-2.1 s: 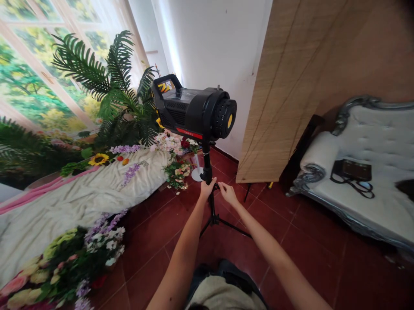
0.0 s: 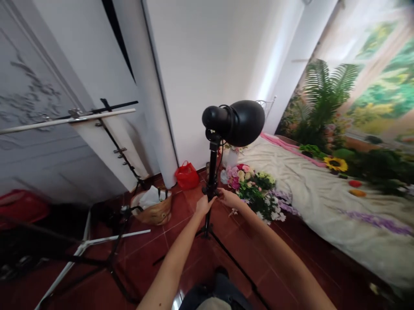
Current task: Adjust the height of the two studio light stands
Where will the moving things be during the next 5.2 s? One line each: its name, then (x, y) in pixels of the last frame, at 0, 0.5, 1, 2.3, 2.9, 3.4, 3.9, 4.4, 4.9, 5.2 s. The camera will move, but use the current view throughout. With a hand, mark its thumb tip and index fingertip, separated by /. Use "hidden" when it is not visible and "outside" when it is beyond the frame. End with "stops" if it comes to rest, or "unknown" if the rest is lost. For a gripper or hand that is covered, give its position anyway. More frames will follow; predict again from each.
black dome lamp on tripod stand: (213, 159) (212, 162) (208, 163) (208, 164) (210, 164) (211, 163) (212, 159) (215, 130) (213, 128) (210, 129)

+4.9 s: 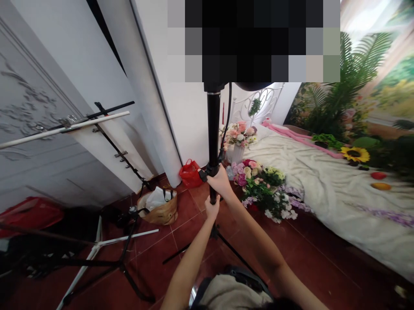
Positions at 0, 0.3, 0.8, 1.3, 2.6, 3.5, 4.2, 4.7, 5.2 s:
black dome lamp on tripod stand: (213, 129) (211, 129) (208, 130) (204, 130) (206, 130) (213, 134) (200, 155) hidden hidden
left hand: (220, 199)/(218, 199) (218, 198)/(218, 199) (219, 196)/(218, 199) (219, 196)/(218, 200) (220, 198)/(217, 200) (219, 205)/(214, 203) (229, 213)/(220, 216) outside unknown
right hand: (202, 172)/(208, 167) (216, 187)/(220, 174) (225, 205)/(220, 198) (225, 196)/(224, 195) (222, 198)/(225, 203) (237, 257)/(238, 264) outside unknown

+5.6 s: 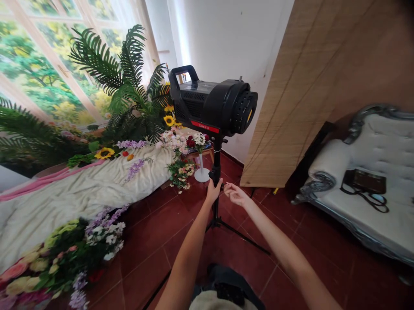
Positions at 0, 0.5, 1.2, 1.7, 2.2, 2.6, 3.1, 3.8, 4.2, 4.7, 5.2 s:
boxy black LED studio light with red label on tripod stand: (217, 151) (217, 151) (217, 152) (218, 148) (221, 117) (219, 111) (218, 112) stops
right hand: (228, 184)/(227, 187) (226, 194)/(228, 187) (215, 178)/(222, 166) (209, 168)/(214, 162) (205, 150)/(212, 144) (203, 141)/(211, 134) (222, 166)/(224, 159) (228, 190)/(226, 186) (227, 183)/(227, 191) (228, 184)/(225, 191) (225, 187)/(225, 188)

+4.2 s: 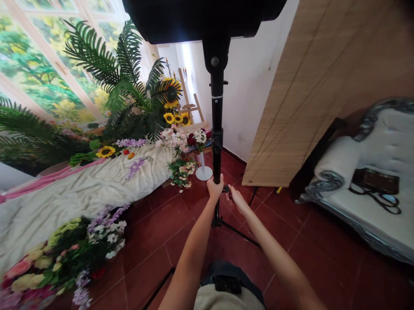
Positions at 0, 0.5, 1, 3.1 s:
boxy black LED studio light with red label on tripod stand: (217, 110) (217, 109) (216, 110) (211, 210)
left hand: (223, 175)/(223, 183) (223, 175)/(223, 182) (223, 176)/(223, 182) outside
right hand: (228, 185)/(228, 194) (230, 187)/(226, 194) (226, 190)/(226, 190) (197, 227)/(201, 236)

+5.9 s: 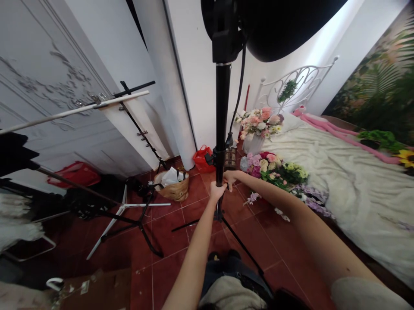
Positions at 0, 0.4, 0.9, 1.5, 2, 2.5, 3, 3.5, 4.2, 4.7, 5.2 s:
black dome lamp on tripod stand: (222, 112) (220, 111) (219, 110) (220, 111) (220, 112) (220, 111) (221, 106) (224, 98) (221, 152) stops
right hand: (228, 190)/(226, 183) (231, 188)/(229, 188) (230, 186)/(225, 178) (232, 193)/(231, 186) (236, 203)/(228, 189) (215, 182)/(227, 154) (209, 155)/(214, 153) (209, 149)/(214, 146) (212, 178)/(216, 177) (215, 185)/(219, 177) (226, 196)/(227, 185)

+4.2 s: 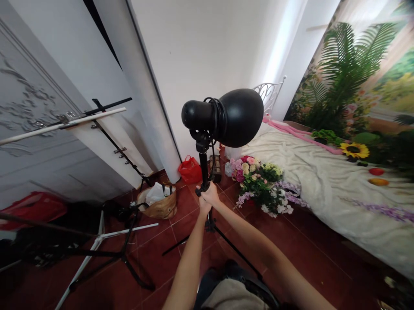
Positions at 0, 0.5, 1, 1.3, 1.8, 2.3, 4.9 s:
right hand: (199, 188)/(203, 186) (203, 194)/(206, 186) (215, 204)/(214, 192) (215, 195)/(212, 189) (212, 186)/(213, 186) unknown

